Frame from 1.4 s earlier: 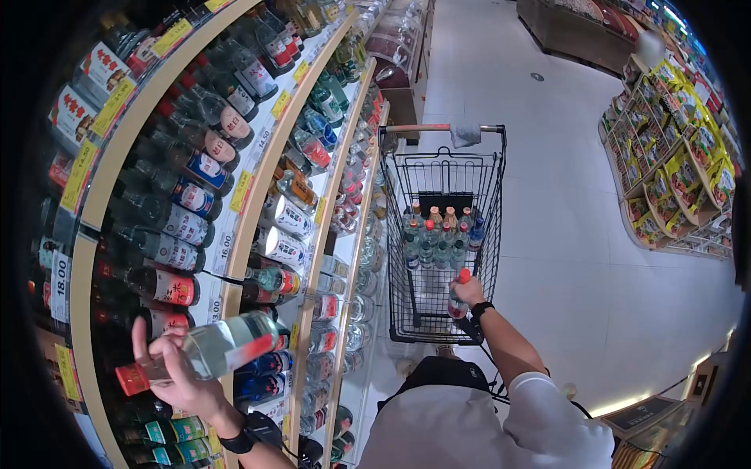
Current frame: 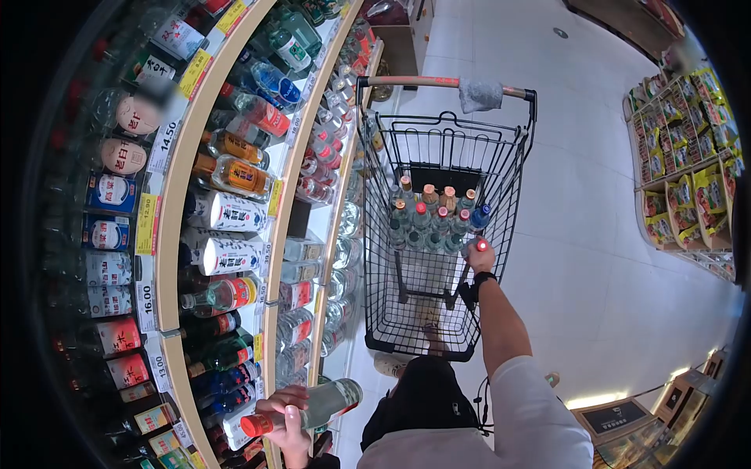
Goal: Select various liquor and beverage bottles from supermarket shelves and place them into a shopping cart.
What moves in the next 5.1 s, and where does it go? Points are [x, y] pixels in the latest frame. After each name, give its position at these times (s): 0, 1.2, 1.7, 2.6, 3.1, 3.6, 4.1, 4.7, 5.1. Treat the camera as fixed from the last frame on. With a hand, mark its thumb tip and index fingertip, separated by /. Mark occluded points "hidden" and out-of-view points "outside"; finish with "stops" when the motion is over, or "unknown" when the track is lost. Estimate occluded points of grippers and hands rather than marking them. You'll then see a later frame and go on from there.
clear bottle with red cap: [309, 407] [325, 393] [373, 346] [393, 315] [403, 266] [402, 258] stops
left hand: [291, 405]/[283, 406] [308, 384]/[300, 389] [394, 350]/[378, 340] [337, 375]/[327, 364] [302, 403]/[302, 400] [310, 401]/[310, 399] [313, 388]/[312, 385] [298, 394]/[299, 389] [278, 411]/[280, 408]
right hand: [469, 244]/[478, 234] [479, 246]/[488, 233] [405, 318]/[406, 309] [389, 317]/[401, 310] [400, 271]/[402, 265] [399, 257]/[400, 253] [411, 263]/[411, 246] [433, 280]/[444, 282] [427, 283]/[435, 284]

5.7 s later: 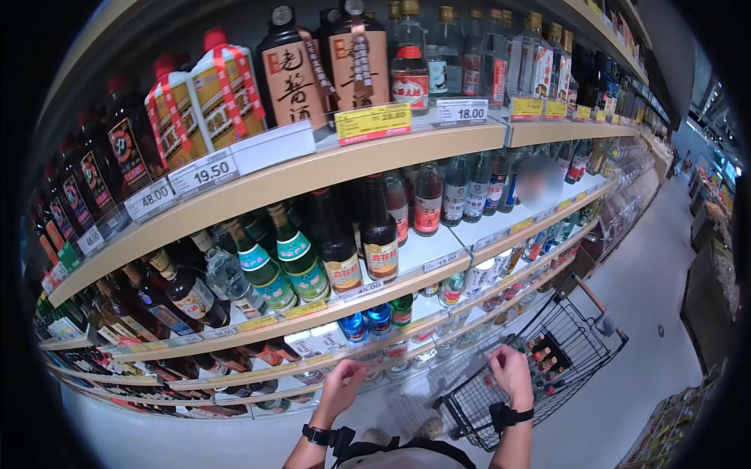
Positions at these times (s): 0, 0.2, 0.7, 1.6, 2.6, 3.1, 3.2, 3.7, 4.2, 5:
dark brown bottle with cream label: [378, 234] [378, 234] [378, 234] [382, 234] [438, 226] [523, 257] [532, 278] [538, 347] [543, 352] [539, 386]
dark brown bottle with cream label: [337, 249] [337, 249] [337, 249] [336, 247] [353, 242] [352, 239] [353, 239] [353, 244] [375, 267] [447, 372]
left hand: [364, 371]/[363, 370] [333, 372]/[332, 371] [314, 357]/[310, 349] [338, 220]/[315, 200] [354, 212]/[332, 199] [359, 212]/[336, 197] [360, 213]/[339, 197] [376, 237]/[361, 225] [414, 273]/[398, 250] [461, 362]/[452, 353]
right hand: [493, 356]/[496, 359] [457, 360]/[460, 359] [441, 295]/[443, 290] [381, 224]/[393, 197] [440, 213]/[447, 205] [539, 249]/[546, 238] [550, 271]/[558, 260] [546, 342]/[555, 335] [551, 346]/[560, 340] [547, 380]/[553, 376]

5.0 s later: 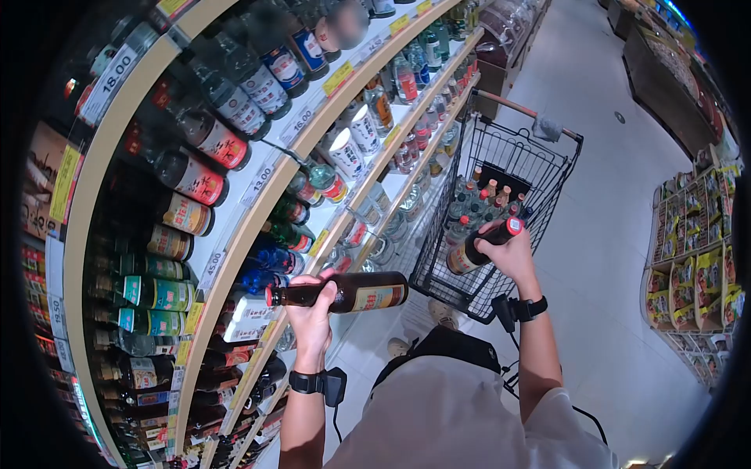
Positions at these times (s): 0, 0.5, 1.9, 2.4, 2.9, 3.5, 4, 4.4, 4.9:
dark brown bottle with cream label: [480, 247] [495, 261] [478, 252] [472, 242] stops
dark brown bottle with cream label: [346, 292] [397, 277] [411, 274] [399, 283] [404, 278] [406, 275] [419, 253] [470, 244] [488, 259]
left hand: [333, 286]/[317, 281] [388, 270]/[378, 266] [405, 273]/[392, 269] [396, 283]/[383, 278] [400, 279]/[387, 275] [403, 275]/[390, 270] [425, 252]/[415, 245] [476, 253]/[474, 241] [485, 269]/[491, 246]
right hand: [479, 243]/[487, 233] [498, 251]/[500, 249] [475, 242]/[478, 240] [467, 233]/[471, 232] [466, 232]/[470, 230] [474, 240]/[480, 228] [492, 237]/[494, 233] [472, 254]/[470, 234] [485, 259]/[490, 251]

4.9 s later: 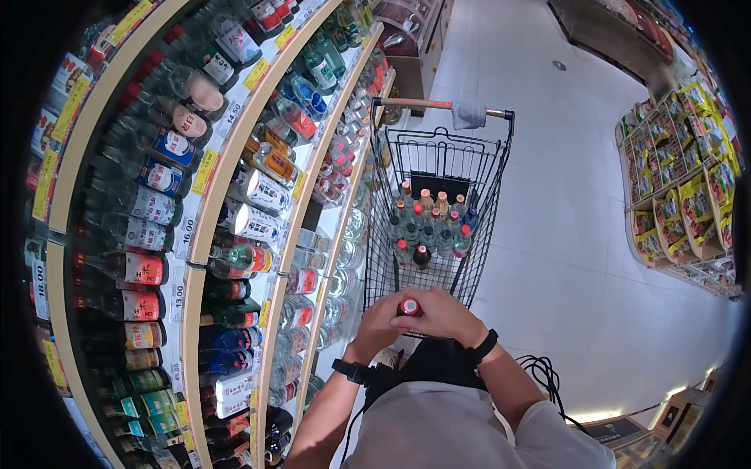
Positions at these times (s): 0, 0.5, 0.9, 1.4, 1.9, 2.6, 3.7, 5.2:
dark brown bottle with cream label: [408, 312] [442, 279] [446, 263] [440, 258] [437, 258] [435, 256] hidden hidden
left hand: [411, 319]/[413, 293] [371, 322]/[364, 309] [348, 346]/[345, 335] [344, 367]/[344, 357] [345, 367]/[346, 358] [333, 356]/[334, 351] [279, 371]/[276, 366] [223, 445]/[217, 444]
right hand: [397, 321]/[406, 305] [442, 274]/[453, 274] [448, 261]/[452, 262] [434, 259]/[445, 258] [435, 259]/[441, 254] [437, 259]/[444, 242] [372, 271]/[378, 270] [291, 351]/[295, 351]

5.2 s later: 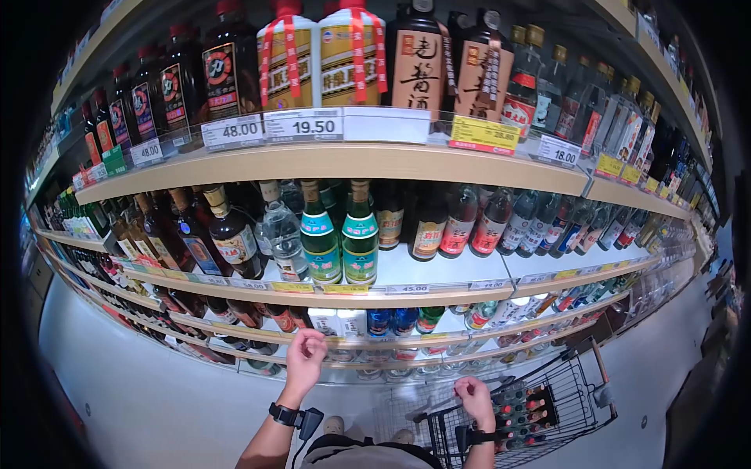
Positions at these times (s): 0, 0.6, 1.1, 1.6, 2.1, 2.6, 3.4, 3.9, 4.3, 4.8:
green bottle with gold cap: [359, 238] [359, 238] [360, 239] [383, 244] [427, 265] [359, 314] [265, 321] [257, 333] [271, 340] [335, 358]
green bottle with gold cap: [319, 238] [319, 238] [319, 238] [319, 238] [319, 238] [319, 238] [319, 240] [324, 247] [351, 259] [478, 347]
left hand: [325, 345]/[321, 338] [282, 309]/[278, 302] [275, 311]/[271, 304] [299, 318]/[296, 314] [354, 323]/[340, 283] [356, 359]/[355, 308] [278, 362]/[276, 332] [261, 375]/[258, 337] [274, 382]/[275, 350] [340, 401]/[347, 371]
right hand: [458, 385]/[456, 387] [395, 323]/[406, 308] [338, 242]/[365, 212] [359, 248]/[375, 224] [409, 265]/[438, 242] [315, 326]/[343, 293] [303, 213]/[323, 196] [309, 222]/[316, 224] [354, 236]/[357, 233] [516, 343]/[504, 334]

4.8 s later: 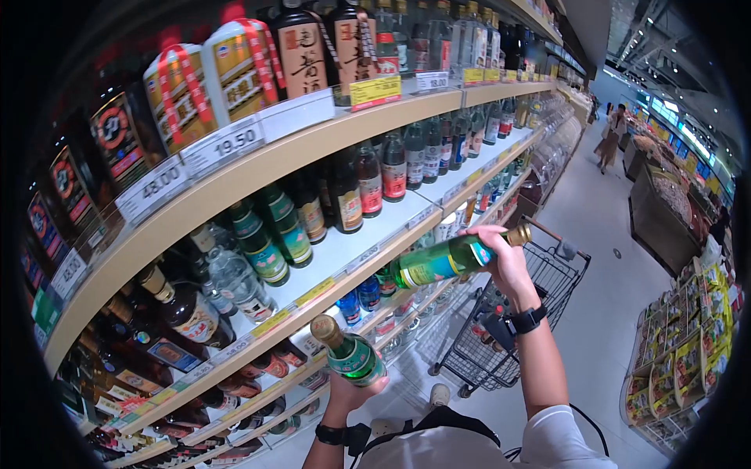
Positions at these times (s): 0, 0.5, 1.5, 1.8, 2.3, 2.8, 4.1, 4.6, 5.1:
green bottle with gold cap: [351, 355] [432, 304] [475, 275] [472, 282] [472, 284] [475, 285] [498, 310] [520, 307] [511, 312]
green bottle with gold cap: [455, 258] [538, 288] [524, 340] [521, 347] [519, 345] [524, 337] [546, 299] stops
left hand: [388, 382]/[372, 355] [462, 330]/[449, 305] [497, 306]/[488, 290] [496, 312]/[481, 299] [494, 313]/[479, 300] [495, 312]/[481, 297] [502, 328]/[490, 315] [503, 332]/[496, 312] [464, 320]/[461, 308]
right hand: [484, 231]/[470, 232] [549, 273]/[546, 275] [523, 328]/[523, 336] [520, 334]/[519, 344] [517, 339]/[519, 339] [520, 333]/[524, 332] [535, 274]/[527, 278] [533, 289]/[537, 290] [510, 309]/[514, 309]

